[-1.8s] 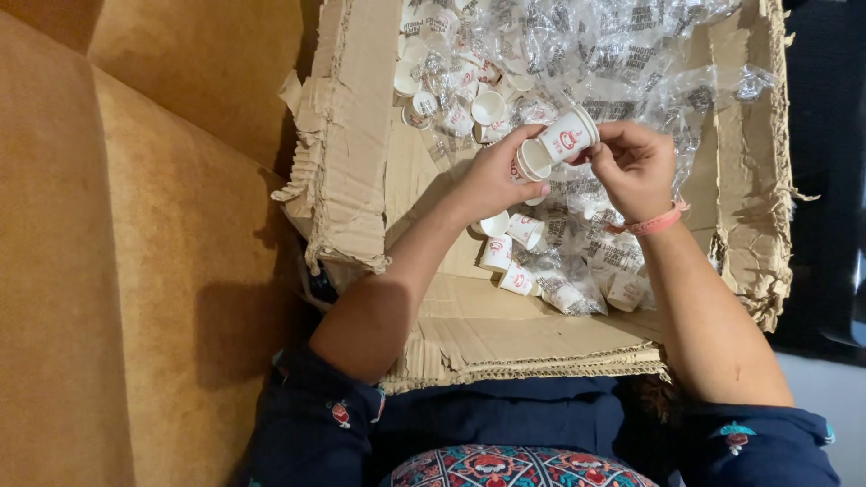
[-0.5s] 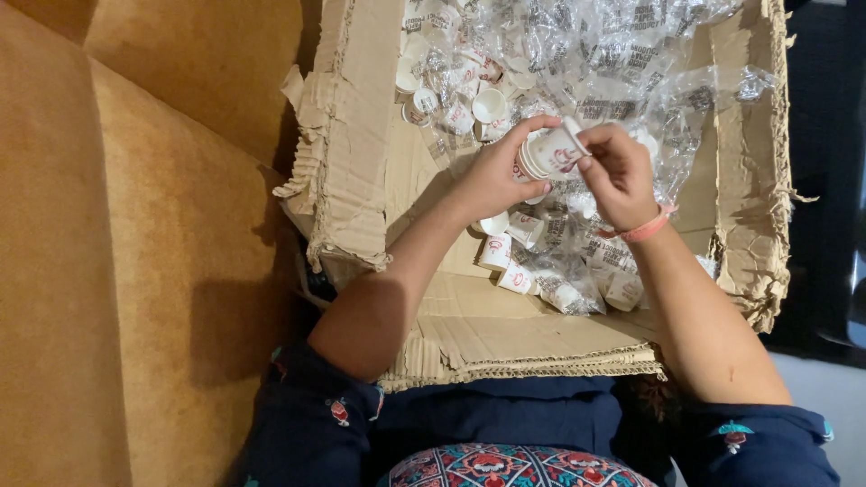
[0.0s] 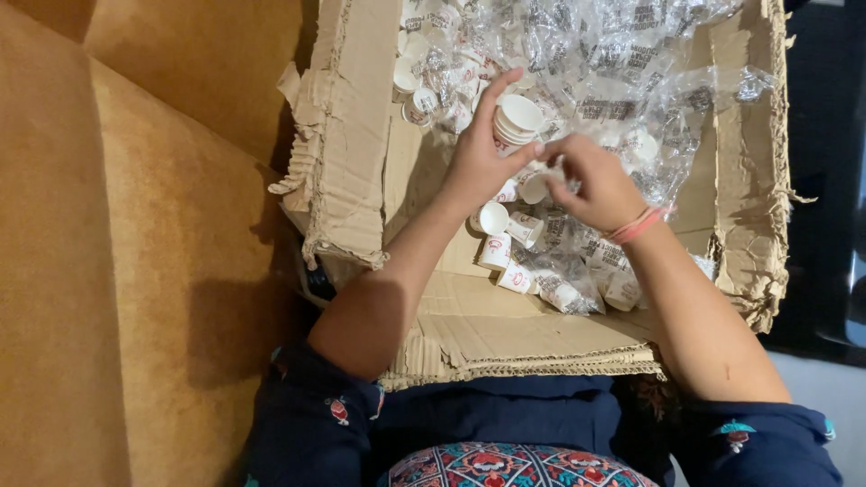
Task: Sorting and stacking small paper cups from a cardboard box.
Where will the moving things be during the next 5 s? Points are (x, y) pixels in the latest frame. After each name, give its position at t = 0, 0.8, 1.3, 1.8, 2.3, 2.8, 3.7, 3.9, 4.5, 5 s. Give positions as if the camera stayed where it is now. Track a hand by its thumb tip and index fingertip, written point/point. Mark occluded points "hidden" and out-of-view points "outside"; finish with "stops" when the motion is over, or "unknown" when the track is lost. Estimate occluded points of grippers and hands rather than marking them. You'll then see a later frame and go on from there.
stack of nested white paper cups: (516, 123) (531, 140) (534, 147) (533, 136) (529, 136) (526, 136) (534, 145) (534, 151) (542, 154) (541, 157)
small white paper cup with red print: hidden (600, 100) (558, 125) hidden hidden hidden hidden hidden hidden hidden
nested pair of white paper cups: hidden hidden hidden hidden (561, 144) (590, 113) (578, 120) (589, 121) (613, 105) (569, 137)
left hand: (544, 154)/(526, 77) (547, 168)/(539, 90) (546, 176)/(550, 92) (549, 166)/(539, 86) (545, 161)/(530, 84) (541, 163)/(531, 88) (545, 179)/(547, 95) (549, 183)/(552, 98) (553, 194)/(558, 98) (551, 195)/(556, 99)
right hand: (551, 181)/(547, 158) (616, 116)/(599, 123) (579, 143)/(568, 144) (542, 185)/(544, 168) (570, 159)/(564, 150) (611, 122)/(607, 113) (592, 136)/(607, 122) (602, 130)/(615, 124) (635, 121)/(635, 112) (600, 148)/(586, 133)

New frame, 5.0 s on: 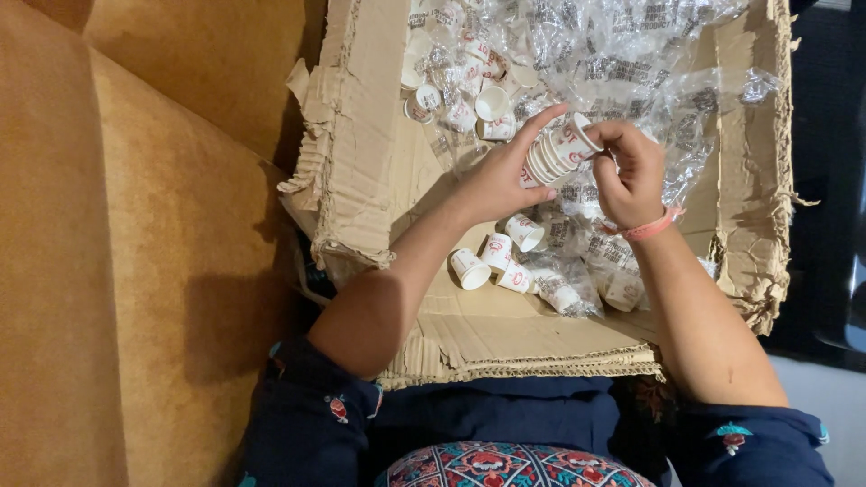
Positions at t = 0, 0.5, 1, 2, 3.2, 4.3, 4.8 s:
stack of nested white paper cups: (547, 160) (534, 134) (541, 142) (540, 125) (531, 138) (545, 154) (550, 157)
small white paper cup with red print: (524, 231) (524, 231) (603, 140) hidden hidden hidden hidden
small white paper cup with red print: (470, 268) (470, 268) (470, 268) (470, 268) (604, 129) (605, 143) (633, 136)
left hand: (555, 198)/(564, 102) (546, 170)/(537, 84) (543, 177)/(546, 98) (557, 158)/(527, 66) (540, 162)/(529, 98) (551, 184)/(561, 103) (554, 191)/(565, 115)
right hand: (606, 153)/(593, 137) (552, 225)/(531, 204) (619, 136)/(604, 126) (515, 254)/(487, 242) (618, 124)/(636, 118) (605, 134)/(620, 121) (635, 118)/(640, 110)

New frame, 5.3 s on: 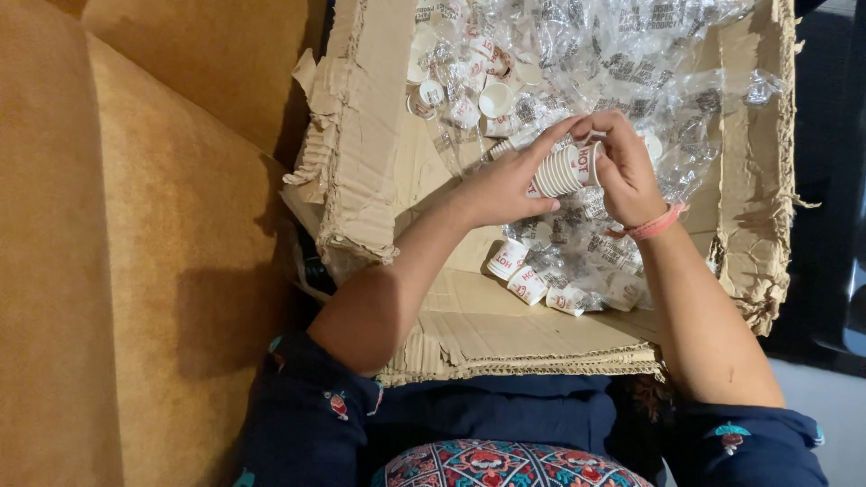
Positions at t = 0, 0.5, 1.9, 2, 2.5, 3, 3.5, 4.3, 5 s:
stack of nested white paper cups: (558, 173) (547, 141) (549, 162) (548, 161) (550, 161) (546, 158) (548, 161) (548, 156) (556, 166)
few nested white paper cups: (507, 258) (507, 258) (596, 141) (596, 140) (597, 135) (585, 142) (593, 142) (591, 140) (601, 146)
left hand: (559, 207)/(580, 113) (557, 173)/(552, 100) (545, 201)/(560, 122) (547, 198)/(560, 120) (546, 196)/(559, 116) (548, 194)/(560, 114) (549, 198)/(567, 114) (551, 194)/(565, 113) (552, 206)/(579, 114)
right hand: (596, 150)/(583, 133) (515, 260)/(494, 246) (597, 135)/(621, 120) (598, 134)/(620, 125) (610, 132)/(604, 114) (610, 133)/(615, 122) (609, 128)/(615, 119) (613, 128)/(626, 113) (615, 131)/(602, 125)

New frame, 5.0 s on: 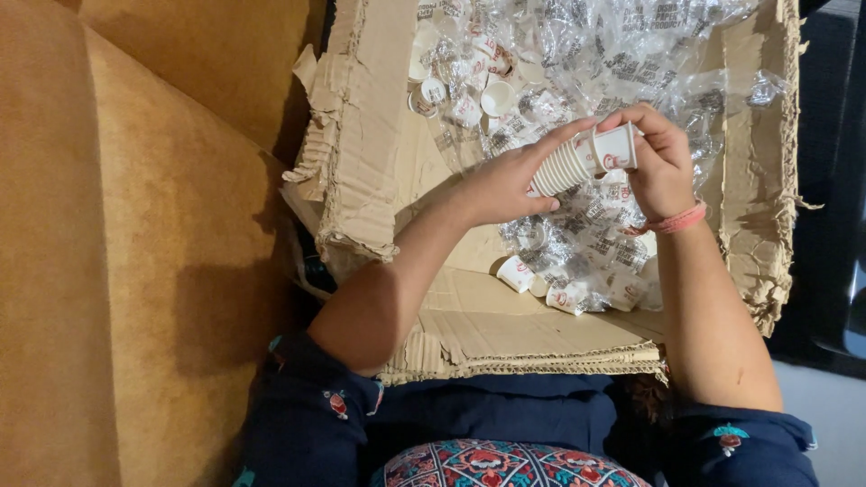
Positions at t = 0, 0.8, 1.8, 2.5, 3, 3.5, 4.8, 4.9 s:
stack of nested white paper cups: (563, 166) (559, 160) (556, 158) (558, 158) (559, 157) (559, 158) (559, 151) (552, 146)
few nested white paper cups: (614, 147) (619, 138) (596, 134) (593, 136) (593, 137) (593, 138) hidden hidden
left hand: (557, 208)/(588, 115) (562, 200)/(581, 107) (560, 199)/(577, 105) (561, 199)/(578, 104) (562, 198)/(578, 103) (561, 198)/(579, 102) (558, 190)/(570, 105) (557, 184)/(563, 101)
right hand: (624, 133)/(611, 127) (638, 126)/(655, 119) (624, 128)/(625, 121) (619, 132)/(620, 125) (616, 132)/(618, 125) (616, 134)/(618, 126) (584, 173)/(585, 126) (582, 176)/(580, 142)

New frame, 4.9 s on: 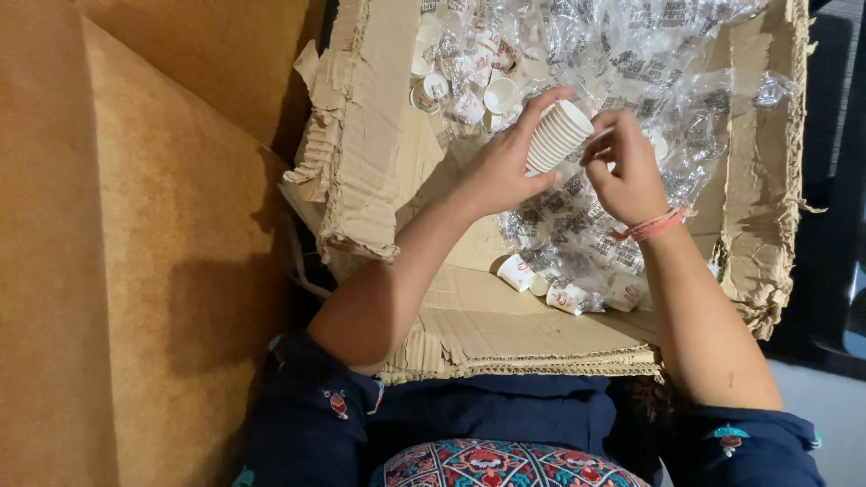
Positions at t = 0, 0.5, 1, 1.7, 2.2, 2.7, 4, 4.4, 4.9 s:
stack of nested white paper cups: (558, 137) (558, 140) (543, 128) (556, 161) (516, 102) (547, 100) (502, 145) (492, 156) (485, 155)
small white paper cup with red print: (517, 272) (517, 279) (616, 123) (581, 143) hidden hidden hidden hidden hidden
small white paper cup with red print: hidden hidden hidden hidden hidden hidden (645, 169) (591, 205) (703, 167)
crumpled clear printed plastic wrapping: (629, 81) (629, 81) (629, 81) (629, 81) (629, 81) (629, 81) (629, 81) (721, 71) (714, 69)
left hand: (562, 175)/(570, 89) (560, 177)/(561, 88) (555, 161)/(543, 78) (555, 197)/(578, 105) (547, 136)/(510, 55) (573, 138)/(536, 48) (524, 167)/(491, 108) (514, 174)/(472, 126) (516, 170)/(464, 129)
right hand: (588, 167)/(586, 132) (520, 295)/(503, 279) (619, 142)/(618, 138) (589, 157)/(581, 151) (567, 180)/(578, 132) (595, 178)/(602, 146) (624, 174)/(660, 152) (588, 216)/(588, 171) (684, 159)/(737, 120)

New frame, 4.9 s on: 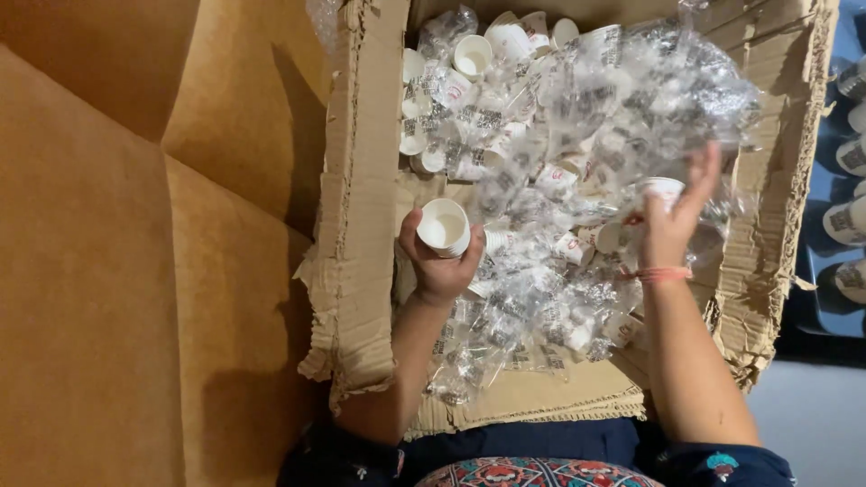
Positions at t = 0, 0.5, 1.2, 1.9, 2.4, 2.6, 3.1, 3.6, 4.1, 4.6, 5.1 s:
stack of nested white paper cups: (444, 229) (461, 214) (520, 244) (526, 256) (526, 258) (500, 241) (511, 254) (519, 256) (520, 258) (521, 257) (509, 229)
small white paper cup with red print: (660, 198) (569, 261) (576, 245) (582, 228) (542, 243) hidden hidden hidden hidden hidden hidden
nested pair of white paper cups: hidden hidden hidden hidden (577, 206) (565, 223) (554, 216) (545, 227) (598, 212) (547, 239) hidden
crumpled clear printed plastic wrapping: (616, 156) (580, 199) (590, 239) (591, 252) stops
left hand: (478, 233)/(417, 214) (480, 228)/(439, 186) (535, 265)/(507, 215) (532, 279)/(523, 217) (540, 281)/(527, 216) (523, 261)/(500, 207) (521, 273)/(510, 218) (524, 281)/(516, 215) (527, 283)/(513, 218) (529, 281)/(521, 217) (521, 250)/(500, 189)
right hand: (640, 194)/(686, 147) (560, 265)/(560, 226) (511, 323)/(484, 297) (573, 232)/(596, 216) (546, 258)/(539, 243) (554, 229)/(557, 210) (583, 226)/(594, 211) (567, 239)/(583, 221) (623, 228)/(632, 222) (570, 247)/(565, 231) (547, 277)/(533, 232)

